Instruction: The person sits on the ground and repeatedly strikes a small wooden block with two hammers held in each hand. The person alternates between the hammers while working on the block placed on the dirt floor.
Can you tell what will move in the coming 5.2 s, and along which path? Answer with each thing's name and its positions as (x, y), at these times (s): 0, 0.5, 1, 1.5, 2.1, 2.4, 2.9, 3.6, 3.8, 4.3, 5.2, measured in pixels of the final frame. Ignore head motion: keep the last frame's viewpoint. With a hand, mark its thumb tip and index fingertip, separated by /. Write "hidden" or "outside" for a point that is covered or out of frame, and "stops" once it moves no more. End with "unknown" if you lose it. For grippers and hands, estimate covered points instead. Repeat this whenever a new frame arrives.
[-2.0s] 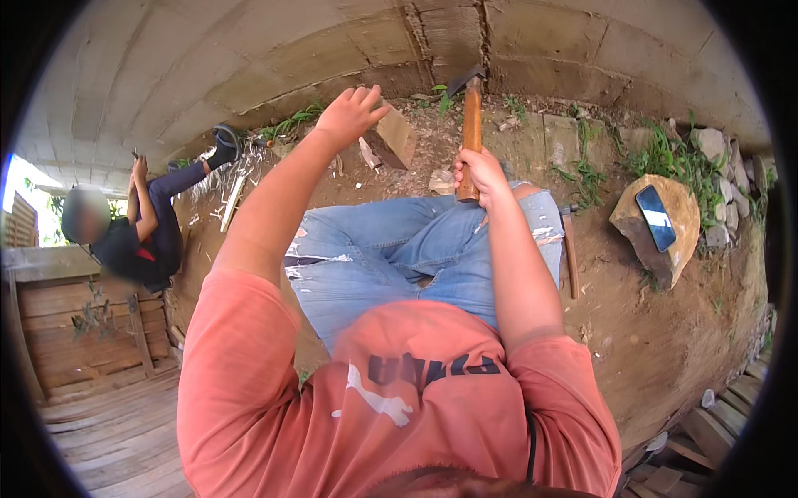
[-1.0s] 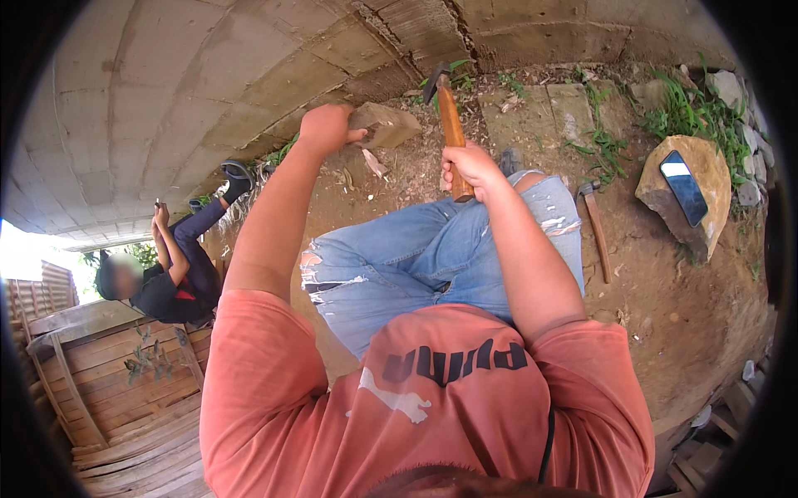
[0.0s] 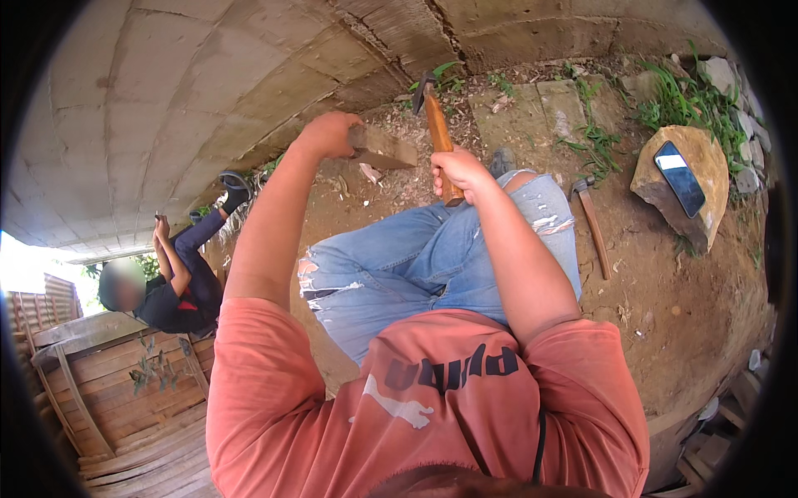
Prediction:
hatchet-like hammer with light orange handle: (439, 134) (441, 135) (393, 146) (395, 156) (393, 147) (383, 151) (379, 166) (378, 173) (388, 167) (392, 164) (401, 157)
claw hammer with brown handle: (594, 229) (594, 229) (594, 229) hidden hidden hidden (602, 241) (594, 211) (606, 177) outside (382, 27)
left hand: (350, 154)/(359, 124) (337, 234)/(316, 224) (354, 225)/(348, 213) (406, 164)/(428, 179) (407, 157)/(422, 173) (391, 156)/(411, 161) (388, 167)/(406, 176) (389, 181)/(405, 187) (401, 176)/(414, 183) (408, 172)/(420, 181) (417, 167)/(429, 179)
right hand: (431, 161)/(432, 159) (433, 162)/(435, 160) (411, 187)/(413, 179) (408, 185)/(409, 169) (409, 177)/(410, 167) (491, 148)/(496, 132) (602, 273)/(607, 267) (594, 236)/(603, 234) (607, 199)/(611, 211) (395, 23)/(418, 30) (416, 49)/(448, 62)

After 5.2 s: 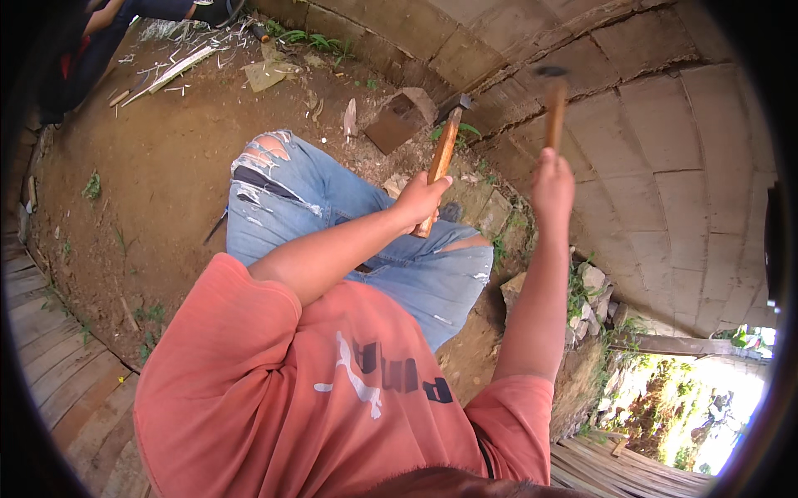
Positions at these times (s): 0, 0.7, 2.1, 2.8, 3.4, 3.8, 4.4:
hatchet-like hammer with light orange handle: (443, 159) (435, 165) (372, 143) (402, 139) (405, 129) (404, 135) (409, 148)
claw hammer with brown handle: (554, 128) (540, 151) (407, 176) (403, 176) (405, 175) (407, 174) (576, 129)
left hand: (450, 177)/(439, 187) (441, 185)/(429, 190) (357, 150)/(345, 158) (384, 152)/(381, 169) (392, 131)/(391, 153) (398, 135)/(395, 158) (410, 156)/(403, 174)
right hand: (546, 151)/(539, 166) (524, 173)/(509, 185) (393, 186)/(388, 191) (392, 188)/(383, 191) (391, 183)/(385, 190) (393, 183)/(386, 189) (548, 159)/(539, 156)

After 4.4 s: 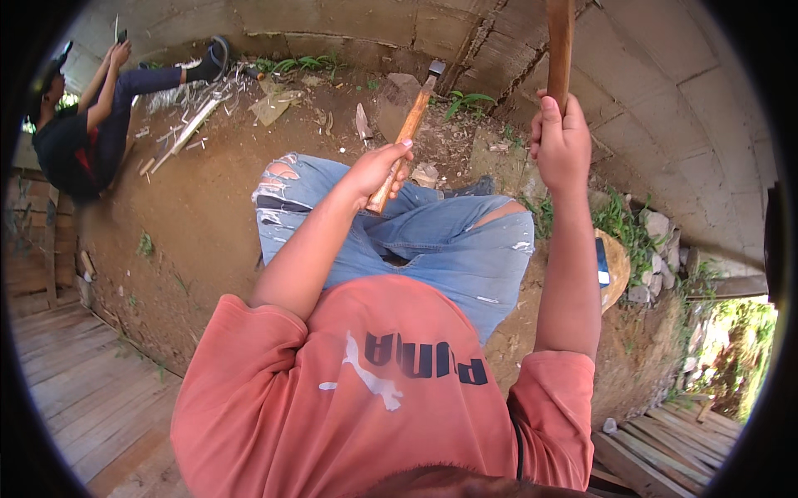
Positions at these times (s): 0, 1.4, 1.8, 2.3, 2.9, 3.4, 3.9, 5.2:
hatchet-like hammer with light orange handle: (407, 133) (416, 163) (382, 153) (379, 130) (385, 128) (394, 136) (401, 135) (414, 142)
claw hammer with brown handle: (560, 56) (553, 62) (489, 166) (448, 158) (445, 155) (445, 155) (466, 137) (497, 97)
left hand: (408, 141)/(410, 161) (421, 173)/(416, 186) (377, 172)/(382, 184) (375, 139)/(384, 155) (379, 139)/(386, 156) (387, 144)/(394, 162) (396, 148)/(401, 164) (414, 152)/(417, 169)
right hand: (542, 98)/(534, 99) (546, 109)/(539, 124) (482, 189)/(475, 201) (444, 177)/(440, 188) (440, 174)/(435, 186) (439, 175)/(433, 184) (463, 163)/(460, 173) (503, 136)/(515, 144)

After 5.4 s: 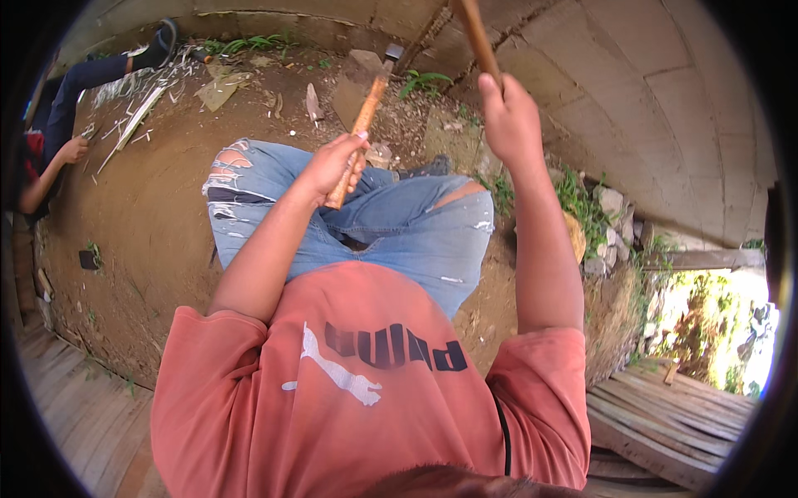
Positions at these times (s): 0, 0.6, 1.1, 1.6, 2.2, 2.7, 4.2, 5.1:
hatchet-like hammer with light orange handle: (362, 124) (362, 119) (360, 120) (356, 116) (368, 129) (370, 134) (325, 108) (327, 143)
claw hammer with brown handle: (480, 47) (461, 71) (439, 80) (444, 72) (470, 124) (474, 127) (416, 119) (402, 73)
left hand: (362, 135)/(367, 151) (356, 129)/(363, 146) (355, 129)/(362, 146) (352, 128)/(356, 146) (371, 149)/(353, 151) (361, 153)/(351, 164) (309, 117)/(321, 137) (318, 148)/(324, 168)
right hand: (482, 79)/(488, 95) (462, 110)/(468, 120) (446, 114)/(451, 127) (445, 110)/(451, 119) (456, 144)/(445, 156) (461, 141)/(452, 150) (419, 147)/(418, 159) (414, 92)/(417, 102)

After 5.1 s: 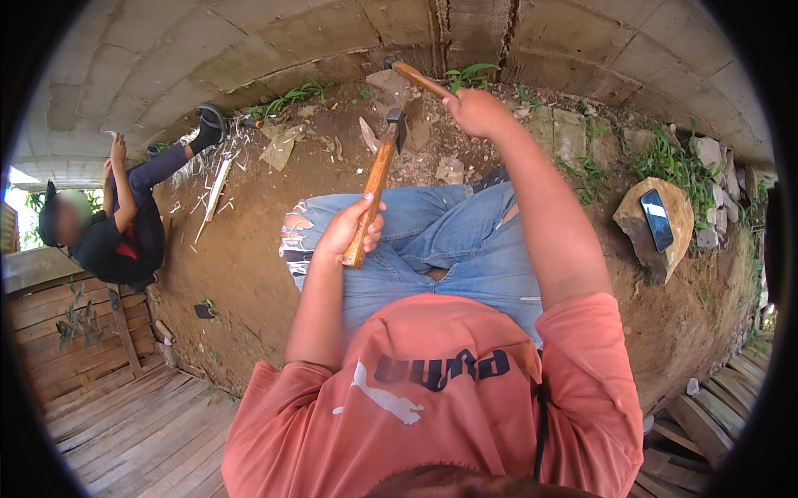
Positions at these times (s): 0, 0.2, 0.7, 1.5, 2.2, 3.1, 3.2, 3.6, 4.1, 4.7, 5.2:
hatchet-like hammer with light orange handle: (375, 184) (386, 178) (411, 170) (356, 164) (367, 117) (381, 117) (369, 116) (360, 116) (362, 109) (367, 105) (377, 105)
claw hammer with brown handle: (426, 83) (426, 76) (418, 69) (449, 102) (446, 102) (447, 102) (446, 102) (445, 103) (444, 102) (446, 99) (500, 6)
left hand: (368, 193)/(382, 208) (377, 188)/(392, 204) (403, 179)/(413, 197) (349, 175)/(362, 190) (352, 128)/(376, 144) (372, 125)/(381, 141) (362, 123)/(373, 140) (365, 152)/(353, 143) (366, 149)/(347, 134) (366, 145)/(346, 136) (371, 148)/(355, 141)
right hand: (446, 100)/(458, 107) (449, 90)/(462, 96) (446, 85)/(459, 89) (456, 123)/(456, 144) (452, 128)/(453, 143) (452, 126)/(453, 141) (451, 127)/(452, 142) (451, 128)/(450, 143) (452, 129)/(452, 142) (457, 125)/(458, 138) (493, 58)/(503, 70)

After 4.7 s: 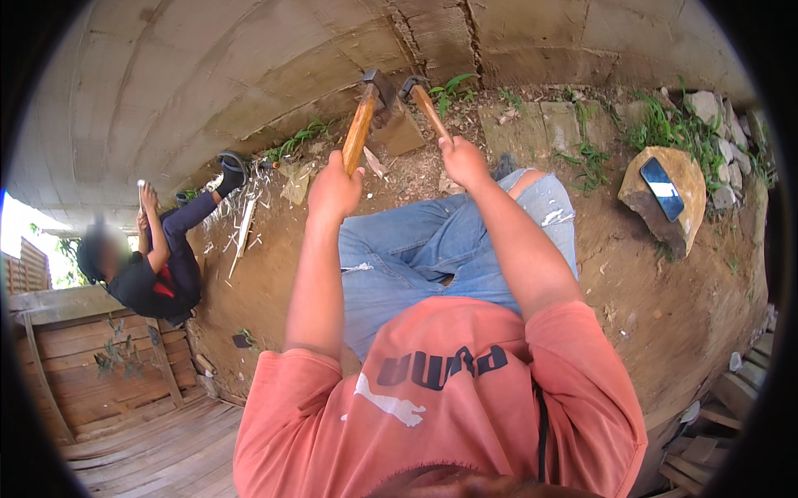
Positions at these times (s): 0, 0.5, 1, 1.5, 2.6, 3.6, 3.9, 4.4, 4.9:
hatchet-like hammer with light orange handle: (357, 134) (365, 133) (366, 130) (376, 135) (375, 136) (384, 146) (398, 168) (364, 138) (361, 137)
claw hammer with brown handle: (430, 116) (435, 21) (425, 38) (418, 90) (460, 111) (430, 107) (444, 58) (454, 127) (439, 137)
left hand: (361, 170)/(344, 165) (366, 172)/(352, 168) (368, 167)/(356, 163) (372, 174)/(363, 165) (373, 172)/(360, 168) (374, 180)/(367, 175) (382, 198)/(377, 191) (365, 176)/(350, 168) (360, 172)/(346, 163)
right hand: (443, 138)/(449, 150) (440, 70)/(458, 77) (444, 83)/(465, 86) (444, 102)/(469, 104) (465, 144)/(471, 157) (453, 128)/(468, 135) (454, 101)/(466, 114) (463, 152)/(466, 170) (450, 160)/(459, 172)

